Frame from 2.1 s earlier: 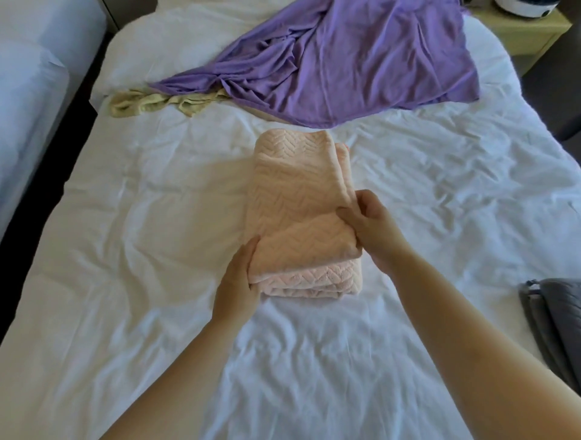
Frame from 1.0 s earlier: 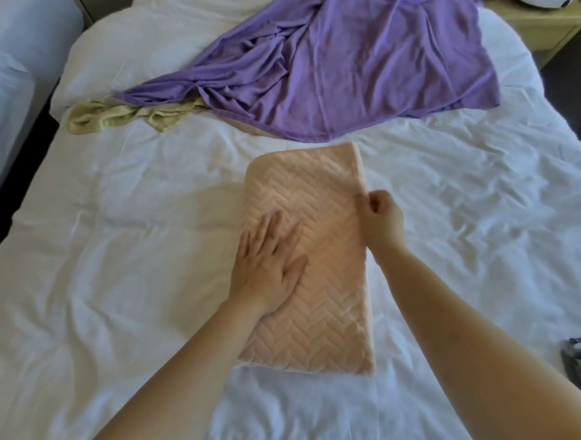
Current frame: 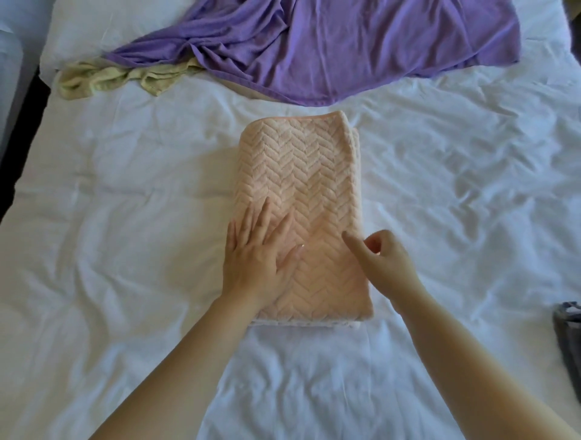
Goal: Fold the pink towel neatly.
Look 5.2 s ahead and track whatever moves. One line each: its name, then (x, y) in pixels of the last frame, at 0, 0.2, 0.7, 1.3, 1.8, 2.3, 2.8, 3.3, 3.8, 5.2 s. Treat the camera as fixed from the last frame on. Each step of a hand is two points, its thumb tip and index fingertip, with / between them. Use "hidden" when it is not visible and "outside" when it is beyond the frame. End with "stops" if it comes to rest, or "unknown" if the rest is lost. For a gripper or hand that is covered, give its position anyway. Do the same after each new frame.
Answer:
pink chevron towel: (301, 218) (300, 221) (302, 236) (358, 296) (366, 341) (368, 343) (368, 333) (368, 339) (363, 337) (359, 332)
left hand: (301, 245)/(290, 209) (294, 265)/(283, 226) (282, 277)/(225, 250) (318, 229)/(270, 192) (297, 312)/(264, 285) (294, 251)/(283, 249) (294, 232)/(282, 237) (349, 306)/(355, 283) (331, 303)/(312, 247) (338, 344)/(335, 301)
right hand: (345, 232)/(361, 247) (345, 259)/(359, 278) (351, 302)/(367, 279) (436, 336)/(429, 325) (472, 308)/(466, 307) (474, 294)/(478, 294) (491, 277)/(495, 279) (467, 284)/(467, 269) (414, 315)/(426, 277) (376, 357)/(386, 319)

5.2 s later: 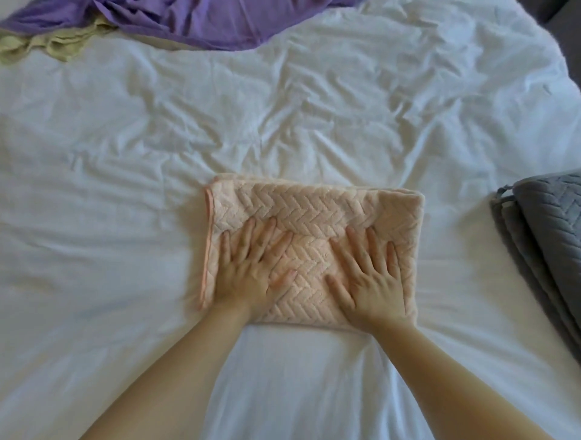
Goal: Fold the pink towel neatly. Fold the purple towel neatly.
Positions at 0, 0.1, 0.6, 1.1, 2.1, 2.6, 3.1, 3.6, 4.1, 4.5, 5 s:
pink chevron towel: (311, 254) (310, 254) (308, 252) (320, 257) outside outside outside outside outside outside outside
left hand: (292, 268)/(285, 231) (291, 267)/(286, 229) (232, 206)/(183, 201) (219, 154)/(226, 172) outside outside outside/(539, 171) outside outside outside (281, 174)/(275, 151)
right hand: (330, 273)/(337, 237) (330, 272)/(336, 236) (411, 223)/(452, 216) (473, 248)/(449, 249) outside outside outside outside outside outside (499, 215)/(491, 201)

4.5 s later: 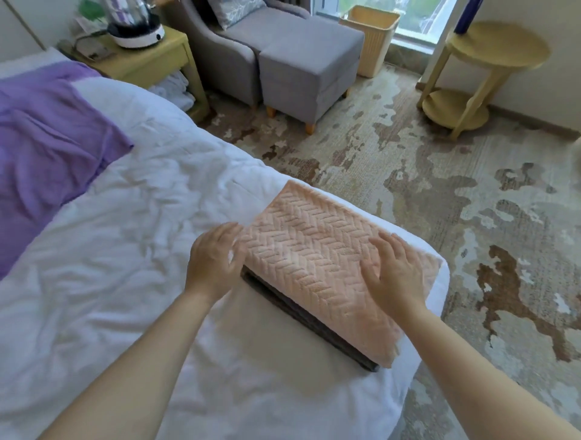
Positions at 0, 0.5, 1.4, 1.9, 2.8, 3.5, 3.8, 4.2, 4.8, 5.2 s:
purple towel with yellow band: (47, 150) (47, 150) (47, 150) outside outside hidden hidden hidden hidden hidden
left hand: (243, 244)/(240, 229) (34, 407)/(22, 389) outside outside outside unknown
right hand: (363, 258)/(371, 236) (193, 324)/(189, 314) outside outside outside unknown

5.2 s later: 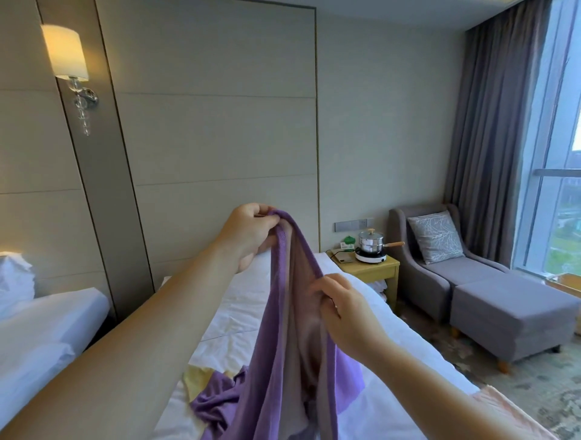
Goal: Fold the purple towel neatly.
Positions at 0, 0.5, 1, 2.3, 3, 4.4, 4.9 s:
purple towel with yellow band: (286, 349) (285, 338) (277, 323) (258, 329) (294, 350) (281, 351) (283, 360)
left hand: (277, 217)/(282, 212) (273, 201)/(278, 192) (206, 183)/(212, 174) (213, 200)/(213, 210) (308, 247)/(311, 252) (286, 281)/(291, 276) (281, 266)/(279, 284)
right hand: (325, 299)/(306, 293) (300, 293)/(305, 302) (322, 280)/(318, 285) (316, 282)/(316, 289) (313, 291)/(315, 289) (330, 275)/(326, 272) (285, 289)/(291, 280)

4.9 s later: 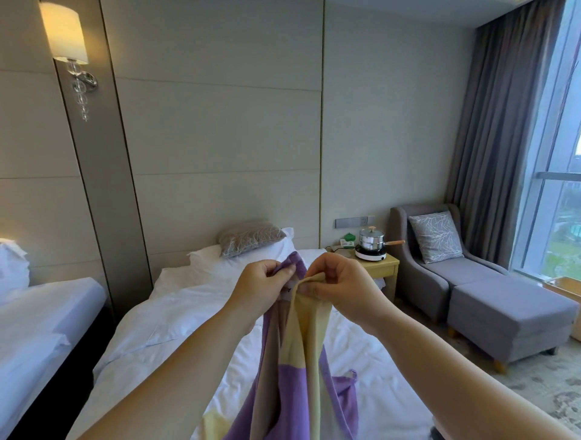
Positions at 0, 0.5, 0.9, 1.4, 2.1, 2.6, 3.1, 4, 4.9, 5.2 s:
purple towel with yellow band: (295, 363) (297, 376) (296, 371) (284, 360) (264, 315) (275, 366) (261, 330) (286, 356) (296, 377) (288, 353)
left hand: (293, 264)/(290, 282) (303, 300)/(302, 297) (300, 288)/(308, 290) (294, 265)/(298, 277) (230, 186)/(242, 188) (312, 289)/(298, 292) (287, 198)/(272, 207) (307, 260)/(302, 266) (314, 298)/(312, 293) (303, 239)/(298, 247)
right hand: (298, 289)/(306, 280) (303, 291)/(309, 282) (306, 279)/(307, 278) (301, 289)/(302, 281) (300, 288)/(301, 293) (293, 270)/(291, 279) (287, 301)/(293, 299) (307, 267)/(306, 272) (300, 279)/(296, 281) (317, 319)/(310, 307)

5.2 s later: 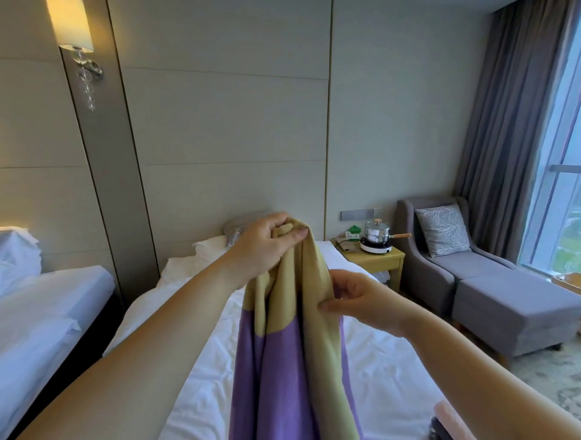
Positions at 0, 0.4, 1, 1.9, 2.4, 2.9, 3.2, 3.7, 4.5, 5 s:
purple towel with yellow band: (290, 340) (277, 333) (292, 365) (268, 351) (267, 357) (264, 392) (282, 377) (289, 373) (291, 368) (292, 374)
left hand: (306, 228)/(301, 236) (240, 214)/(234, 224) (311, 278)/(313, 282) (212, 240)/(212, 250) (203, 247)/(204, 255) (223, 295)/(218, 302) (273, 282)/(270, 268) (288, 277)/(290, 273) (287, 270)/(300, 265) (299, 278)/(297, 274)
right hand: (320, 308)/(313, 296) (329, 286)/(328, 287) (314, 284)/(311, 283) (344, 303)/(358, 312) (337, 313)/(355, 306) (327, 291)/(319, 297) (310, 300)/(300, 291) (298, 289)/(297, 290) (303, 275)/(300, 271) (301, 281)/(302, 274)

